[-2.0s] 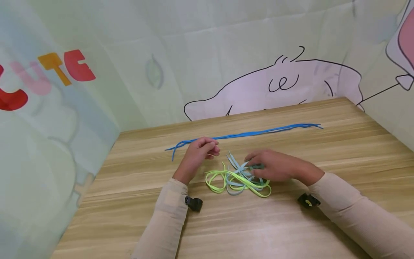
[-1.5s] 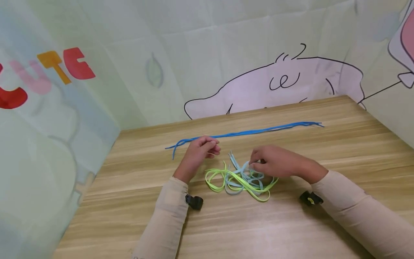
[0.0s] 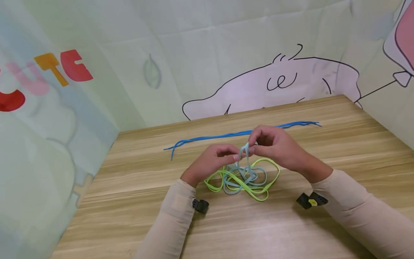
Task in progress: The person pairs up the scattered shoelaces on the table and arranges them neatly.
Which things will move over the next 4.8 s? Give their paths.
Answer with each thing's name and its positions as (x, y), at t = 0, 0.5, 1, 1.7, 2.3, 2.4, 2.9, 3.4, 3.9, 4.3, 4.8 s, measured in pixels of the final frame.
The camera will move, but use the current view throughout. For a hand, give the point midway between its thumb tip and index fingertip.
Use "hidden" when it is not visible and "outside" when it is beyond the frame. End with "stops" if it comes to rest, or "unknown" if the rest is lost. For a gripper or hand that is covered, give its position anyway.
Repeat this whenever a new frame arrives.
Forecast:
light blue shoelace: (245, 147) (246, 144) (251, 143) (248, 136) (245, 133) (245, 133) (238, 130) stops
left hand: (233, 156) (223, 147) (202, 137) (188, 134) (178, 132) (177, 131) (173, 131) stops
right hand: (241, 148) (241, 145) (245, 138) (252, 134) (253, 134) (254, 133) (260, 124) (262, 122) (262, 122) (263, 121) (262, 128)

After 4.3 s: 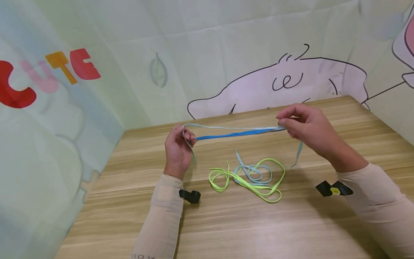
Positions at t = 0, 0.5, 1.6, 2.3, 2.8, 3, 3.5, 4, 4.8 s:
right hand: (269, 121) (267, 128) (268, 133) (273, 128) (276, 127) (277, 127) (280, 125) (282, 127) (289, 128)

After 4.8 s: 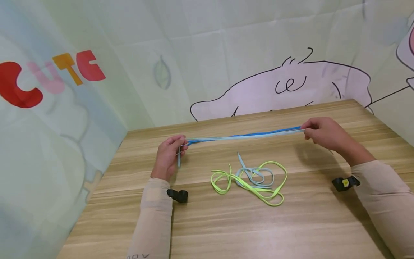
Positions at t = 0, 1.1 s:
light blue shoelace: (248, 137) (249, 151)
left hand: (178, 137) (178, 148)
right hand: (292, 131) (297, 138)

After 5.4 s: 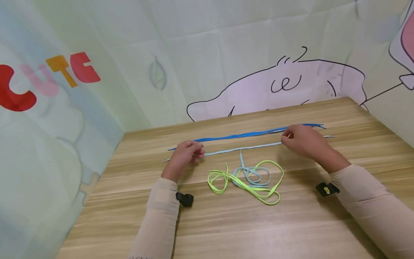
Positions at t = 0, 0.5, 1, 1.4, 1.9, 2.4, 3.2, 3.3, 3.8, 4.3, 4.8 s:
light blue shoelace: (249, 173) (249, 173) (250, 176) (252, 180) (250, 179) (248, 162) (246, 147) (248, 145) (246, 140) (247, 137) (247, 135)
left hand: (195, 145) (211, 152) (224, 161) (227, 165) (228, 160) (241, 164) (228, 150) (226, 149) (221, 148) (210, 142) (204, 139)
right hand: (274, 139) (246, 164) (248, 178) (249, 179) (244, 178) (241, 157) (246, 150) (249, 147) (257, 140) (266, 134) (267, 131)

